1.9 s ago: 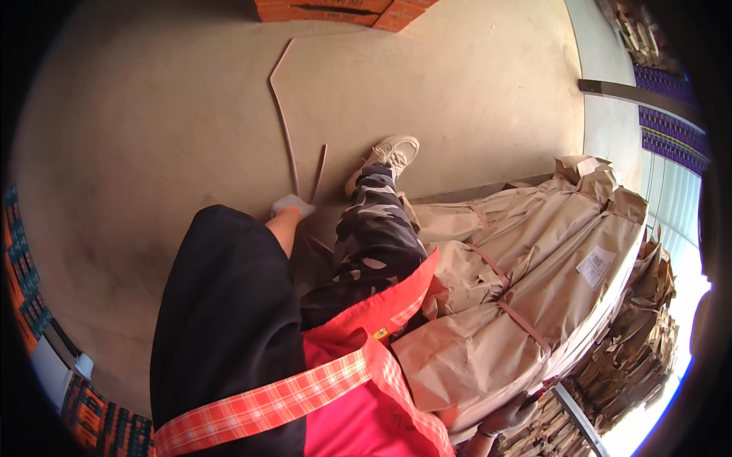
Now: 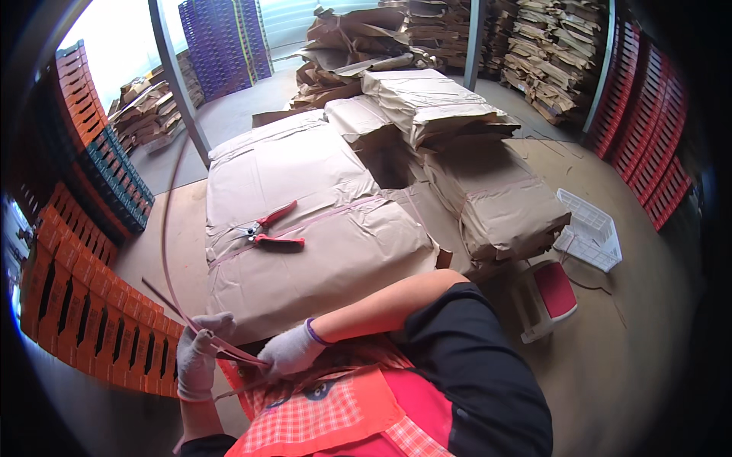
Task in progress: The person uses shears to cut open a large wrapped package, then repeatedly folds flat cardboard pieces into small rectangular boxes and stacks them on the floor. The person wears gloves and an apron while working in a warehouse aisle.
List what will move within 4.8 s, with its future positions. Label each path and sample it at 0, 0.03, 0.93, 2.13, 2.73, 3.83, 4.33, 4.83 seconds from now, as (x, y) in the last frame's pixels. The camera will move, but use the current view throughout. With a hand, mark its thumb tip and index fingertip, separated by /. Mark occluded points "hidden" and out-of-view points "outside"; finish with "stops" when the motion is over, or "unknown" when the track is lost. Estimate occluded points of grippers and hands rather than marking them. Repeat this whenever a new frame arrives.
red-handled shears: (265, 231) (265, 231) (265, 231) (303, 258) (289, 258) (285, 142) (386, 191) (515, 200)
left hand: (208, 332)/(218, 321) (196, 339)/(211, 327) (219, 296)/(202, 287) (229, 300)/(213, 289) (230, 307)/(215, 294) (246, 342)/(240, 331) (249, 348)/(237, 329) (219, 316)/(211, 305)
right hand: (266, 378)/(272, 377) (274, 383)/(280, 382) (290, 250)/(281, 203) (312, 247)/(313, 269) (290, 246)/(297, 276) (280, 124)/(280, 139) (382, 195)/(379, 198) (475, 187)/(493, 168)

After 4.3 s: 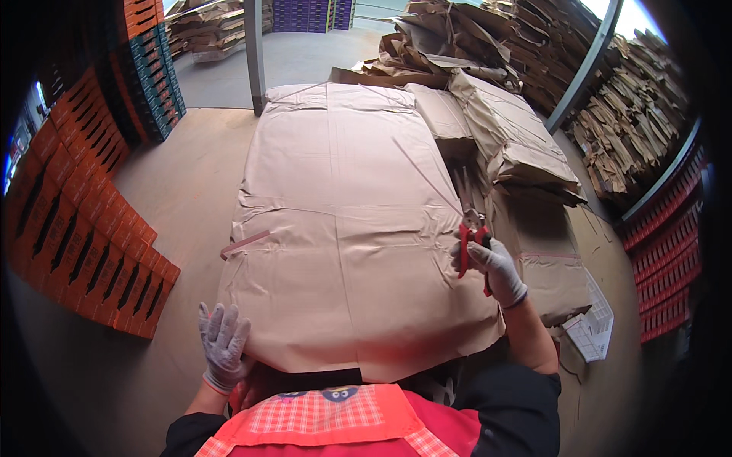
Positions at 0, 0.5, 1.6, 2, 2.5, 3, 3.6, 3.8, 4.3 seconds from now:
red-handled shears: (472, 234) (558, 278) (548, 277) stops
brown wrapping paper: (349, 223) (355, 227) (481, 193) (482, 198) (196, 200) stops
orange and teal cardboard box: hidden hidden (341, 207) (341, 207) (341, 207) (357, 222) (360, 208) (351, 219) (339, 258)
left hand: (253, 347)/(247, 327) (230, 312)/(223, 295) (206, 283)/(204, 285) (193, 293)/(209, 284) (221, 271)/(239, 260) (265, 293)/(250, 260) (276, 212)/(257, 211) (263, 205)/(268, 204) (242, 247)/(239, 215)
right hand: (472, 242)/(461, 237) (534, 250)/(556, 239) (555, 263)/(549, 270) (453, 312)/(451, 319) (467, 249)/(455, 253) (471, 274)/(460, 284) (466, 215)/(477, 196) (483, 216)/(467, 217) (482, 237)/(469, 218)

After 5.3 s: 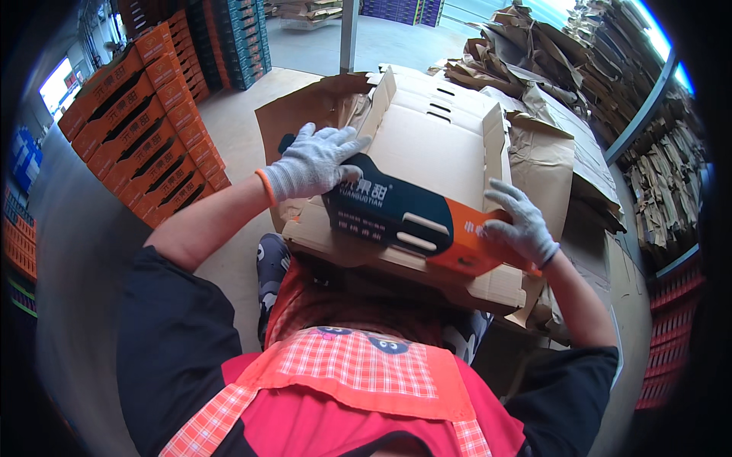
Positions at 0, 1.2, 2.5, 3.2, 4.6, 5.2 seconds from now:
orange and teal cardboard box: (426, 171) (374, 136) (429, 137) (501, 125) (434, 212) (432, 245)
left hand: (361, 186)/(363, 156) (536, 196)/(485, 126) (347, 275)/(320, 141) (568, 226)/(536, 95) (334, 236)/(361, 216) (290, 369)/(346, 315)
right hand: (488, 230)/(490, 197) (529, 66)/(529, 70) (529, 138)/(513, 137) (550, 139)/(553, 138) (508, 293)/(491, 264) (490, 395)/(473, 346)

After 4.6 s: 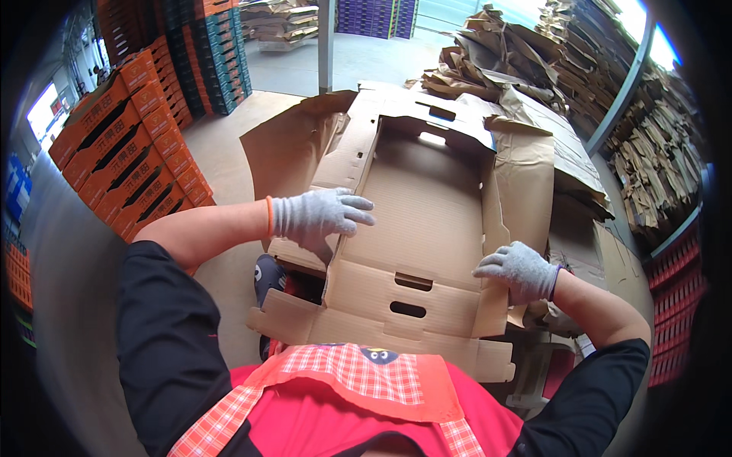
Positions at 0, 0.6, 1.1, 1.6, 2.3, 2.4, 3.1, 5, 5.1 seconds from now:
orange and teal cardboard box: (417, 223) (411, 257) (423, 197) (435, 155) (379, 174) (377, 173) (354, 172) (340, 114) (321, 122)
left hand: (323, 254)/(347, 232) (291, 383)/(340, 328) (347, 191)/(348, 170) (428, 260)/(444, 266) (523, 178)/(484, 124) (521, 179)/(483, 126) (523, 191)/(504, 123) (442, 216)/(410, 109) (409, 210)/(377, 112)
right hand: (499, 293)/(479, 267) (490, 391)/(468, 348) (487, 226)/(488, 199) (503, 119)/(466, 66) (548, 98)/(549, 107) (546, 101)/(546, 107) (504, 107)/(505, 106) (406, 29)/(394, 28) (420, 45)/(410, 43)

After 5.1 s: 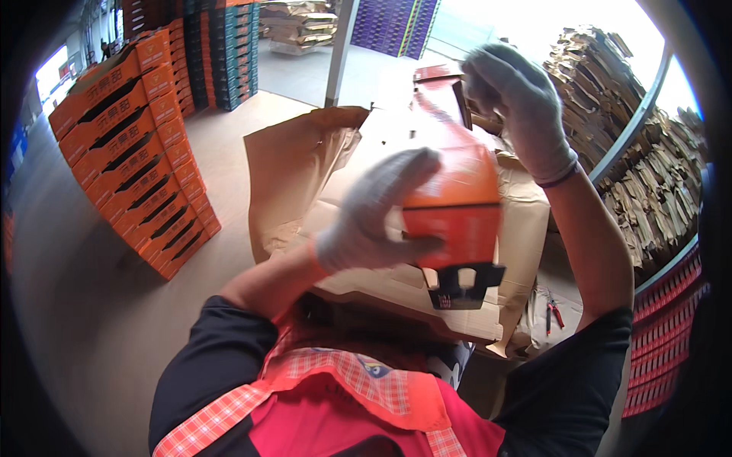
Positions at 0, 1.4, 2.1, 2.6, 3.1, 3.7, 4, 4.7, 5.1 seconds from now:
orange and teal cardboard box: (455, 189) (197, 304) hidden hidden (209, 302) stops
orange and teal cardboard box: (372, 171) (372, 171) (428, 219) (447, 237) (498, 278) (496, 266) (462, 246) (431, 199) (413, 217)
left hand: (433, 246)/(422, 148) (239, 310)/(214, 289) (338, 172)/(336, 182) (384, 195)/(374, 175) (396, 217)/(360, 214) (359, 274)/(366, 258) (353, 216)/(364, 209) (464, 313)/(473, 222) (530, 228)/(490, 184)
right hand: (473, 89)/(462, 85) (465, 229)/(465, 240) (489, 239)/(509, 231) (444, 239)/(444, 223) (509, 256)/(515, 248) (482, 302)/(472, 280) (488, 246)/(482, 228) (482, 121)/(483, 117) (550, 138)/(552, 149)

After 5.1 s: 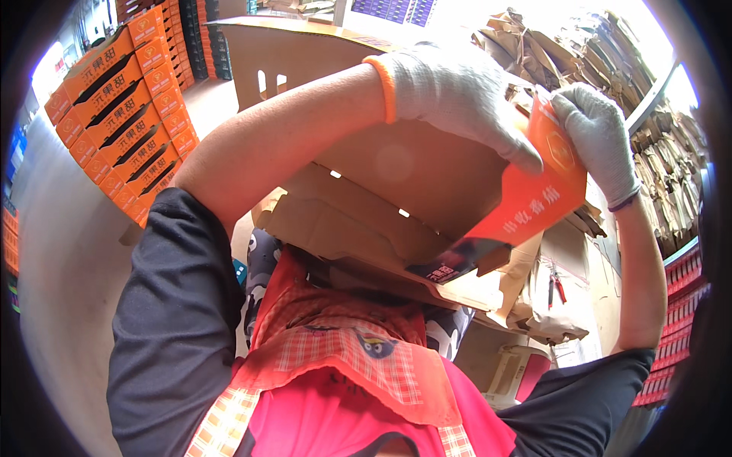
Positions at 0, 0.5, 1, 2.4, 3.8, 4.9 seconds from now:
orange and teal cardboard box: (400, 160) (397, 169) (384, 182) (492, 131) (403, 205) (424, 185)
left hand: (531, 179)/(487, 133) (515, 188)/(475, 127) (497, 49)/outside (542, 268)/(505, 131) (324, 175)/(359, 130) (349, 178)/(360, 143)
right hand: (553, 91)/(556, 104) (507, 76)/(521, 83) (460, 84)/(441, 57) (524, 135)/(522, 122) (498, 217)/(482, 207) (481, 237)/(494, 195)

